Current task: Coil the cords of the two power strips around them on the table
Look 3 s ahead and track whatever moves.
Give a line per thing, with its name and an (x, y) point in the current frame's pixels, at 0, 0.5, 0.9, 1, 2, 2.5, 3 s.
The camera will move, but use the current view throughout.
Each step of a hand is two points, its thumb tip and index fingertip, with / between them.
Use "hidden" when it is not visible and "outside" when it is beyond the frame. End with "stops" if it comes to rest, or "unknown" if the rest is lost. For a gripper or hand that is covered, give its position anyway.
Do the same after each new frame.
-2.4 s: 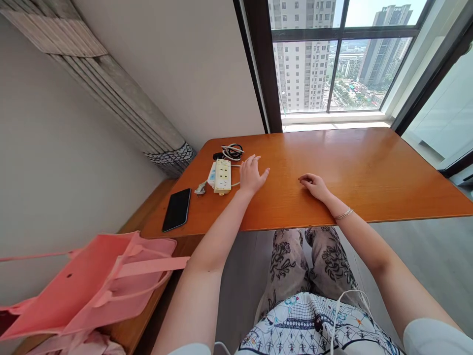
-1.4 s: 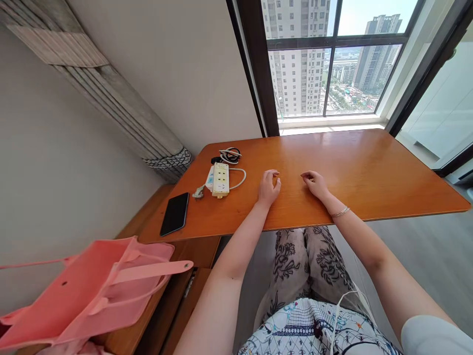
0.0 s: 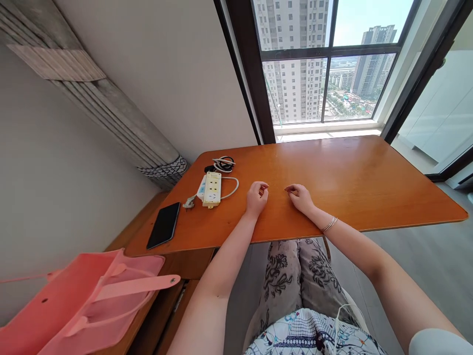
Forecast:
left hand: (265, 189)/(268, 188) (260, 191)/(263, 191) (259, 192)/(262, 192) (260, 193)/(263, 192) (270, 197)/(274, 197) (269, 197)/(272, 196) (267, 195)/(270, 194)
right hand: (290, 192)/(284, 191) (286, 197)/(280, 196) (282, 201)/(277, 200) (287, 193)/(284, 192) (314, 179)/(312, 179) (313, 180)/(310, 180) (311, 182)/(307, 181)

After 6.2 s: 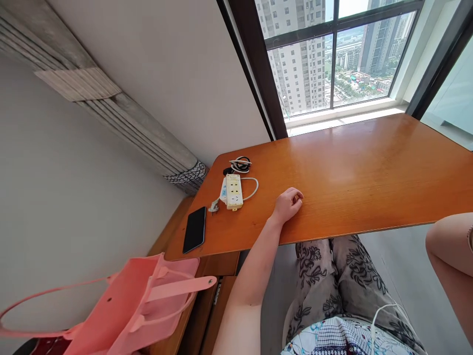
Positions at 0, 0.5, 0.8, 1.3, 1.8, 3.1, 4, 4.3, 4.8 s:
yellow power strip with black cord: (234, 190) (234, 190) (234, 190) (234, 190) (234, 190) (216, 202) (248, 199) (248, 198) (254, 198)
white and blue power strip with white cord: (224, 190) (224, 190) (224, 190) (224, 190) (224, 190) (223, 190) (257, 183) (257, 183) (261, 183)
left hand: (297, 200)/(301, 200) (298, 200)/(301, 199) (298, 200)/(301, 199) (298, 201)/(302, 200) (276, 180)/(275, 171) (247, 160)/(251, 159) (287, 184)/(276, 175) (294, 184)/(282, 174) (302, 184)/(297, 169)

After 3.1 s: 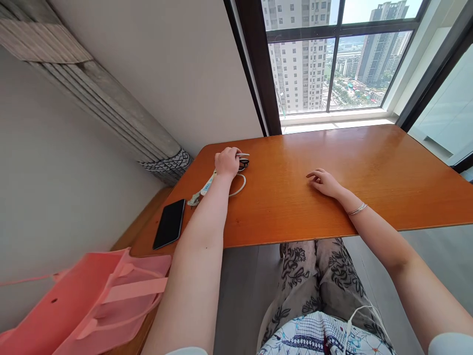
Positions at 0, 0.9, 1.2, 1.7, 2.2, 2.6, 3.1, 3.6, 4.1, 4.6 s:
yellow power strip with black cord: (198, 197) (235, 197) (234, 195) (241, 196) (255, 197) (257, 197) (257, 197) (256, 198) (258, 197) (263, 200)
white and blue power strip with white cord: (208, 185) (246, 180) (245, 180) (250, 180) (262, 181) (260, 182) (259, 182) (259, 181) (260, 182) (264, 184)
left hand: (238, 155)/(241, 155) (277, 183)/(267, 174) (285, 184)/(274, 173) (292, 185)/(289, 169) (297, 184)/(293, 172) (301, 186)/(295, 172) (302, 186)/(295, 172) (301, 185)/(293, 173) (295, 188)/(295, 175) (304, 192)/(301, 177)
right hand: (310, 182)/(305, 179) (300, 185)/(294, 180) (300, 189)/(295, 181) (298, 188)/(297, 166) (304, 179)/(310, 155) (310, 176)/(308, 159) (313, 171)/(313, 156) (315, 173)/(310, 169) (301, 184)/(305, 159) (312, 176)/(309, 158)

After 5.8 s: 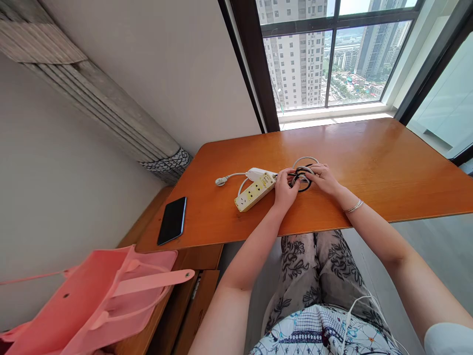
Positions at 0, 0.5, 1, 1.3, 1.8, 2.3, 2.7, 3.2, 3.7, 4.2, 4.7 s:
yellow power strip with black cord: (255, 193) (255, 194) (266, 190) (274, 189) (280, 184) (285, 179) (281, 169) (278, 158) (292, 157) (282, 168) (316, 195)
white and blue power strip with white cord: (261, 175) (264, 174) (272, 172) (279, 170) (281, 167) (282, 166) (291, 170) (264, 170) (264, 170) (291, 176) (282, 175)
left hand: (299, 179)/(295, 172) (296, 184)/(298, 179) (301, 190)/(306, 197) (310, 195)/(317, 195) (311, 188)/(301, 169) (290, 189)/(282, 179) (289, 170)/(280, 166) (284, 153)/(279, 152) (300, 165)/(295, 150) (290, 172)/(286, 163) (316, 213)/(318, 191)
right hand: (304, 172)/(302, 174) (309, 163)/(310, 167) (322, 150)/(322, 155) (330, 146)/(331, 152) (336, 147)/(337, 154) (326, 154)/(332, 155) (328, 152)/(327, 152) (308, 163)/(306, 162) (314, 159)/(315, 150) (330, 153)/(328, 156) (328, 147)/(323, 149)

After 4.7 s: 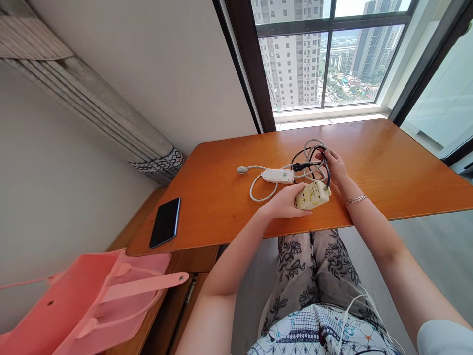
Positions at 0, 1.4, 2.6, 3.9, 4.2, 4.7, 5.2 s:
yellow power strip with black cord: (312, 195) (298, 174) (288, 168) (325, 150) (336, 147) (332, 146) (318, 142)
white and blue power strip with white cord: (278, 176) (261, 172) (254, 185) (249, 186) (225, 188) (226, 195) (226, 195)
left hand: (312, 214)/(313, 192) (293, 181)/(294, 165) (268, 171)/(273, 166) (285, 182)/(280, 183) (256, 171)/(252, 177) (264, 172)/(267, 164) (297, 184)/(294, 172)
right hand: (323, 148)/(319, 150) (311, 167)/(311, 162) (317, 157)/(315, 161) (345, 151)/(351, 148) (355, 153)/(362, 151) (345, 159)/(348, 156) (347, 142)/(344, 140)

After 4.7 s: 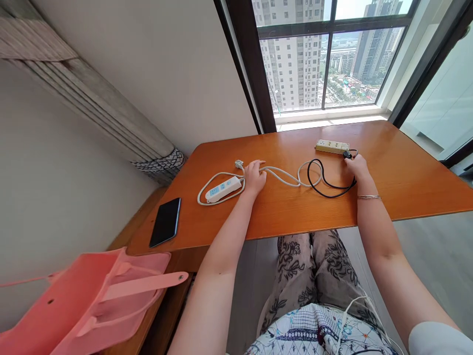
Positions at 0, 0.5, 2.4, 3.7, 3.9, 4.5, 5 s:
yellow power strip with black cord: (332, 147) (317, 143) (250, 196) (298, 199) stops
left hand: (264, 173)/(267, 165) (296, 184)/(294, 173) (203, 138)/(208, 161) (299, 145)/(306, 155) (306, 150)/(310, 164) (301, 148)/(297, 177) (301, 149)/(304, 170)
right hand: (345, 160)/(348, 157) (347, 143)/(343, 141) (390, 150)/(401, 150) (306, 192)/(300, 190) (302, 189)/(301, 185) (321, 172)/(314, 154) (327, 148)/(318, 144)

